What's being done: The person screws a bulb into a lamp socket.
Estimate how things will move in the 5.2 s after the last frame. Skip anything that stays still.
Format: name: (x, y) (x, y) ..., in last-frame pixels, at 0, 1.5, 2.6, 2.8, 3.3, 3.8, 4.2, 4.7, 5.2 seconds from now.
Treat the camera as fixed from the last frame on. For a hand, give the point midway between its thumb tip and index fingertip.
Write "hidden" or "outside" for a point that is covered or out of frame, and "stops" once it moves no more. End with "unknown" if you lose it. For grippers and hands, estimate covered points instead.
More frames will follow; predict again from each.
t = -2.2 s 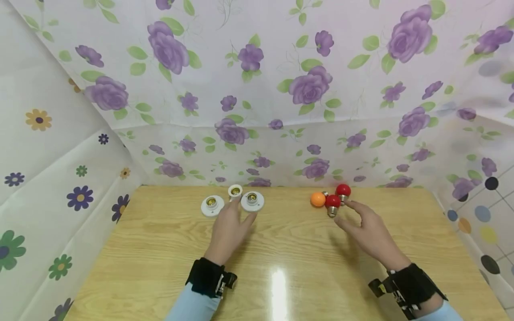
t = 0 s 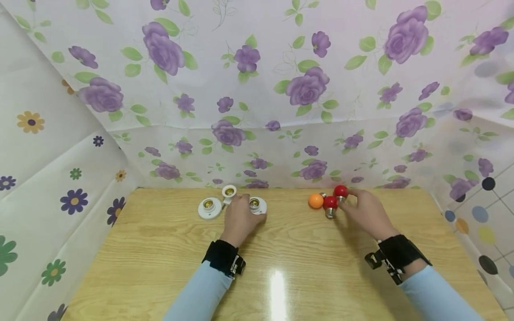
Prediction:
white round lamp socket: (256, 206) (274, 218) (270, 217) (272, 216) (280, 218) (283, 221) stops
red light bulb: (341, 193) (347, 190) (338, 185) (325, 187) (294, 207) (290, 210) stops
left hand: (256, 205) (273, 217) (269, 215) (270, 215) (282, 217) (288, 218) stops
right hand: (336, 195) (339, 193) (330, 181) (317, 185) (289, 204) (285, 207) stops

